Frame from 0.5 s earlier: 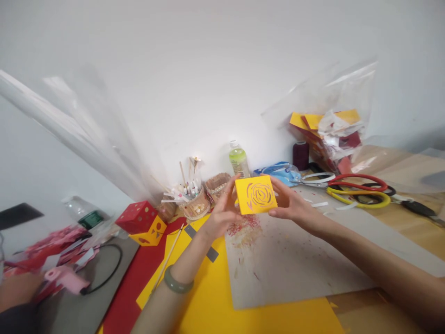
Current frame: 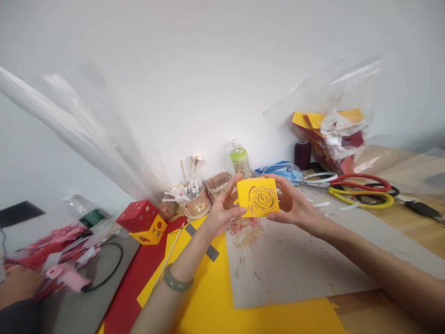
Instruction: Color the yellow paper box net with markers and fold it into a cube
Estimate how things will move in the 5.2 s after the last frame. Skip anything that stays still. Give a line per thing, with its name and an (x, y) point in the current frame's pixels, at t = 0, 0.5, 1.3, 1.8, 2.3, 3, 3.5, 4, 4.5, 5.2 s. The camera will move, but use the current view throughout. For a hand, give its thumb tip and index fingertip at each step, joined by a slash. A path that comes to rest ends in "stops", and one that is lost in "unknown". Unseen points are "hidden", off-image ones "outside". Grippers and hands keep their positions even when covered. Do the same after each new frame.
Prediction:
yellow paper cube with cut-out patterns: (258, 197) (261, 202) (258, 203) (263, 205) (264, 220) (265, 230) (263, 205) (261, 197) (261, 194) (235, 182)
left hand: (246, 208)/(242, 176) (243, 198)/(244, 183) (240, 192)/(244, 185) (246, 198)/(247, 183) (249, 206)/(247, 203) (268, 219)/(271, 222) (265, 211)/(266, 207) (252, 201)/(252, 202) (252, 201)/(251, 204) (227, 181)/(230, 176)
right hand: (267, 215)/(263, 179) (272, 203)/(263, 180) (270, 205)/(259, 186) (273, 190)/(256, 190) (270, 194)/(252, 198) (263, 202)/(255, 211) (271, 189)/(256, 192) (271, 187)/(257, 182) (272, 190)/(263, 180) unknown

